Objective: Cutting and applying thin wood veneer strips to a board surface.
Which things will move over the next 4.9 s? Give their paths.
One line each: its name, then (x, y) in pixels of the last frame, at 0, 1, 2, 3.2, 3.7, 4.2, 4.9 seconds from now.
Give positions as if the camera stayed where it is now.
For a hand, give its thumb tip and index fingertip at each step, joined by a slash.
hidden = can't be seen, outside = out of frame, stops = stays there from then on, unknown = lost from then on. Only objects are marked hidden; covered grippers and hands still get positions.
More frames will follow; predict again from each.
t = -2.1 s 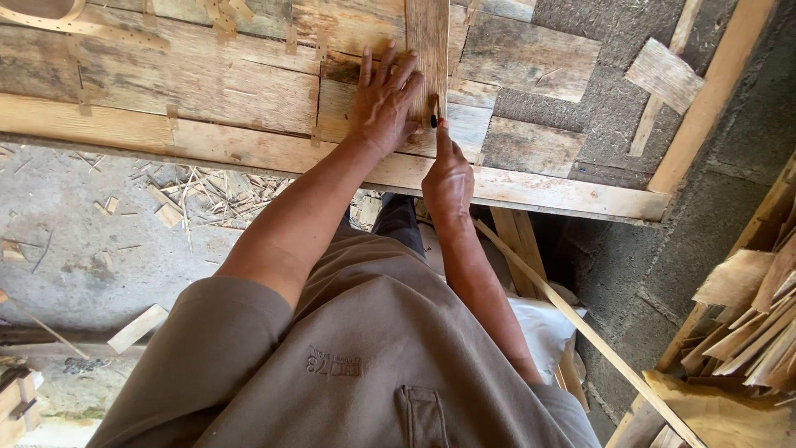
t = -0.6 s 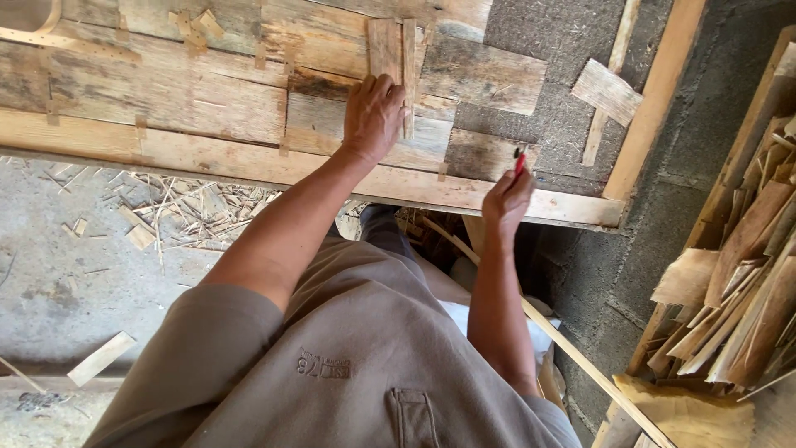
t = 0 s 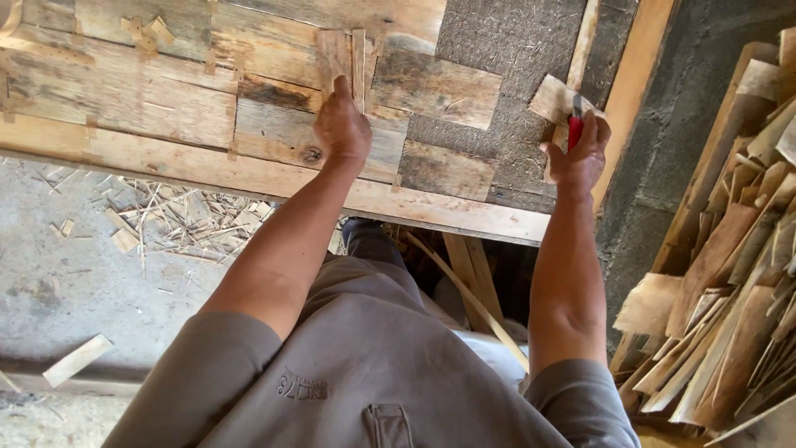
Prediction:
red utility knife: (575, 127) (602, 106) (434, 42) (283, 99) stops
brown veneer strip: (333, 68) (333, 68) (333, 68) (338, 57) (330, 107) (429, 128) (452, 122)
thin veneer offcut: (359, 71) (261, 166) (172, 210) (176, 230) hidden hidden hidden
long narrow pale veneer strip: (576, 72) (578, 52) outside stops
pale rectangular veneer piece: (562, 105) (601, 86) outside outside outside outside hidden
left hand: (351, 110)/(342, 80) (273, 171)/(255, 160) (190, 210)/(173, 213) (181, 228)/(162, 220) (257, 148)/(222, 120) (362, 123)/(366, 126) (405, 170)/(404, 139)
right hand: (547, 144)/(593, 114) (596, 112)/(602, 118) (416, 39)/(433, 18) (297, 113)/(328, 103) (332, 136)/(341, 133) (456, 153)/(466, 147) (495, 122)/(492, 124)

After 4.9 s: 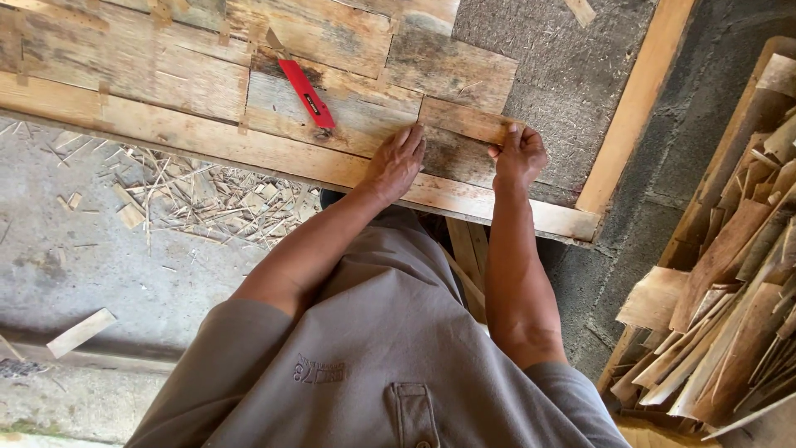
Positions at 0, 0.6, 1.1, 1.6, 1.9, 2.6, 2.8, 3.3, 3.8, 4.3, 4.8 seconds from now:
left hand: (420, 168)/(421, 137) (412, 159)/(424, 134) (412, 162)/(423, 132) (412, 161)/(423, 131) (412, 162)/(423, 132) (397, 140)/(423, 101) (395, 121)/(401, 85) (456, 165)/(445, 110) (452, 165)/(443, 110) (445, 190)/(443, 137) (446, 190)/(443, 137)
right hand: (514, 123)/(511, 125) (516, 124)/(512, 127) (518, 131)/(522, 132) (514, 133)/(519, 131) (519, 139)/(520, 126) (524, 136)/(520, 123) (528, 137)/(524, 123) (507, 106)/(508, 107) (501, 106)/(506, 107) (515, 150)/(512, 136) (490, 155)/(501, 135)

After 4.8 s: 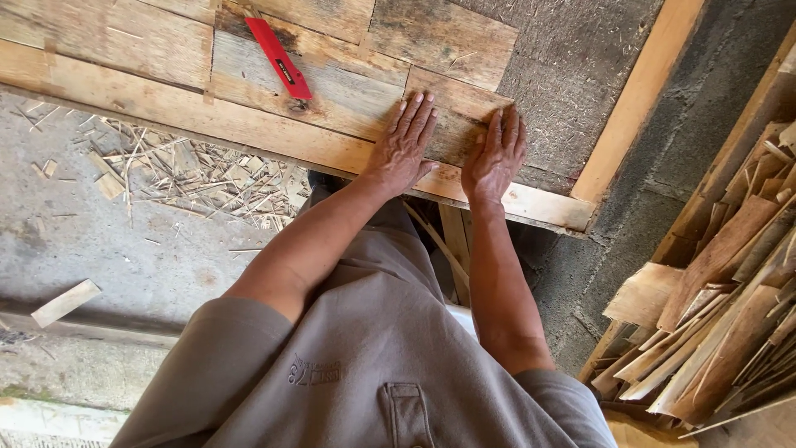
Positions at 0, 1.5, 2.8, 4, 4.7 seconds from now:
right hand: (486, 132)/(499, 109) (505, 89)/(503, 96) (502, 96)/(505, 99) (493, 105)/(506, 85) (447, 112)/(472, 73)

